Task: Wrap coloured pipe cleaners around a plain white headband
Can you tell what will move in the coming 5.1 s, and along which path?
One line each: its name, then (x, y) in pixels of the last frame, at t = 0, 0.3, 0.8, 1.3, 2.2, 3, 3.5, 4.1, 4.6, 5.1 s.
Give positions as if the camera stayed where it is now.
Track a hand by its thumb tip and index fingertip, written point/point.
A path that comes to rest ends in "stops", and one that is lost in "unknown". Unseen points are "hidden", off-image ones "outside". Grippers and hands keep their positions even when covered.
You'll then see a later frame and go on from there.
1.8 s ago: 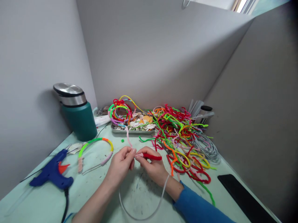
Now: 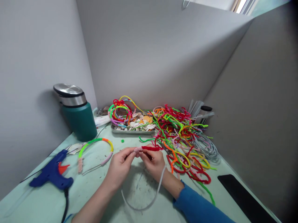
white headband with red-wrapped end: (123, 196) (121, 196) (123, 195) (117, 195) (122, 196) (120, 199) (118, 206) (125, 203) (133, 193) (126, 186)
pale pink pipe cleaner: (138, 150) (138, 151) (144, 164) (141, 165) (139, 154) (130, 150) (139, 156) (145, 159) (147, 154) (142, 150)
left hand: (137, 150)/(141, 151) (138, 151)/(139, 153) (136, 151)/(138, 154) (138, 153)/(139, 157) (143, 154)/(145, 156) (138, 149)/(137, 163) (147, 159)/(141, 172) (146, 158)/(143, 168) (143, 155)/(143, 152) (136, 147)/(135, 149)
right hand: (141, 153)/(137, 152) (141, 154)/(140, 157) (139, 155)/(141, 162) (139, 157)/(139, 149) (142, 154)/(141, 155) (141, 156)/(140, 156) (142, 152)/(138, 153) (145, 148)/(145, 153) (145, 149)/(145, 154) (142, 154)/(142, 154)

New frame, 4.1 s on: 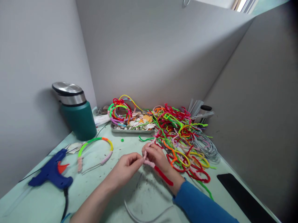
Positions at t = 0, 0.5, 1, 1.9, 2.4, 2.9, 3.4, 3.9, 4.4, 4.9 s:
white headband with red-wrapped end: (125, 203) (133, 192) (126, 186) (123, 186) (121, 184) (121, 183) (122, 187) (121, 186) (121, 191) (121, 193)
pale pink pipe cleaner: (145, 158) (147, 154) (142, 149) (141, 154) (134, 149) (135, 149) (138, 153) (137, 155) (135, 158) (138, 162)
left hand: (146, 158)/(143, 167) (143, 155)/(143, 151) (136, 147)/(135, 148) (134, 147)/(132, 151) (130, 144)/(128, 149) (130, 145)/(128, 149) (134, 148)/(132, 153) (135, 149)/(131, 155) (139, 150)/(137, 155) (138, 150)/(136, 157)
right hand: (145, 148)/(145, 152) (145, 148)/(145, 153) (142, 153)/(142, 153) (139, 156)/(138, 156) (126, 213)/(132, 193) (135, 160)/(135, 169) (139, 154)/(138, 150) (139, 159)/(133, 154) (139, 158)/(133, 155) (140, 156)/(139, 149)

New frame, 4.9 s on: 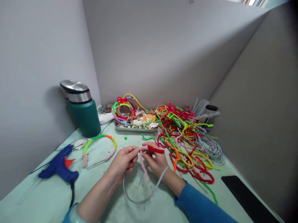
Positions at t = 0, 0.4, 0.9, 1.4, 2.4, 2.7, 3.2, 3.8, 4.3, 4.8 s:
white headband with red-wrapped end: (124, 189) (123, 191) (125, 194) (127, 193) (123, 198) (123, 200) (124, 200) (129, 195) (129, 188) (129, 188)
pale pink pipe cleaner: (142, 160) (141, 163) (140, 152) (138, 149) (141, 152) (142, 152) (147, 157) (146, 153) (145, 150) (145, 150)
left hand: (141, 148)/(139, 154) (142, 149)/(140, 156) (145, 153)/(145, 158) (144, 148)/(141, 161) (145, 151)/(142, 161) (148, 154)/(144, 163) (148, 156)/(147, 163) (148, 155)/(144, 157) (142, 148)/(140, 150) (141, 149)/(140, 150)
right hand: (143, 154)/(142, 147) (143, 156)/(140, 149) (143, 153)/(145, 153) (145, 152)/(144, 152) (146, 153)/(141, 149) (144, 156)/(140, 152) (145, 154)/(142, 153) (147, 152)/(143, 152) (143, 153)/(143, 158) (145, 151)/(144, 153)

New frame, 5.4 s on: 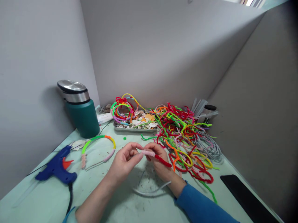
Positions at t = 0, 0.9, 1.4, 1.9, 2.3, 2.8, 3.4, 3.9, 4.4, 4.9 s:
white headband with red-wrapped end: (134, 189) (124, 195) (122, 199) (126, 192) (125, 194) (125, 194) (123, 194) (124, 198) (126, 191) (125, 187)
pale pink pipe cleaner: (148, 153) (144, 155) (144, 157) (143, 150) (141, 152) (143, 151) (144, 153) (144, 154) (144, 149) (141, 148)
left hand: (144, 153)/(143, 150) (140, 151)/(140, 154) (142, 153)/(141, 156) (144, 153)/(145, 154) (141, 149)/(138, 160) (141, 148)/(138, 158) (140, 147)/(137, 157) (139, 149)/(139, 152) (141, 150)/(144, 150) (140, 147)/(138, 155)
right hand: (145, 151)/(145, 152) (146, 153)/(145, 150) (144, 154)/(143, 151) (144, 152)/(143, 150) (142, 153)/(141, 153) (142, 152)/(141, 153) (141, 155)/(141, 156) (142, 154)/(141, 155) (143, 152)/(141, 145) (142, 151)/(140, 155)

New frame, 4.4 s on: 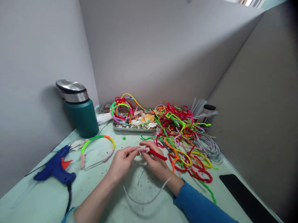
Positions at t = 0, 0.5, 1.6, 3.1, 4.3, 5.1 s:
white headband with red-wrapped end: (125, 191) (124, 187) (113, 189) (122, 192) (123, 196) (125, 191)
pale pink pipe cleaner: (143, 149) (140, 147) (142, 153) (142, 151) (146, 155) (145, 151)
left hand: (141, 150)/(143, 149) (139, 147)/(138, 155) (143, 154)/(141, 160) (140, 147)/(135, 158) (141, 149)/(138, 152) (141, 150)/(141, 152)
right hand: (142, 152)/(140, 145) (141, 151)/(139, 155) (142, 158)/(141, 153) (140, 153)/(141, 154) (140, 155)/(140, 154) (145, 150)/(144, 149)

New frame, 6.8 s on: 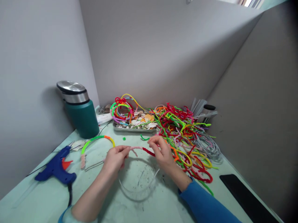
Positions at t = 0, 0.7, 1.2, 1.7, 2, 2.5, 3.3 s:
white headband with red-wrapped end: (121, 183) (121, 183) (123, 186) (121, 190) (120, 191) (122, 196) (120, 195)
pale pink pipe cleaner: (136, 149) (137, 148) (137, 152) (140, 154) (140, 154) (142, 153) (145, 156)
left hand: (133, 147)/(131, 150) (135, 147)/(133, 150) (138, 148)/(136, 152) (140, 151)/(137, 157) (141, 152)/(138, 158) (143, 154)/(142, 158) (142, 151)/(138, 160)
right hand: (152, 143)/(150, 146) (144, 149)/(143, 147) (136, 159)/(137, 163) (141, 155)/(140, 150) (140, 157)/(139, 152) (143, 157)/(142, 156) (145, 151)/(142, 151)

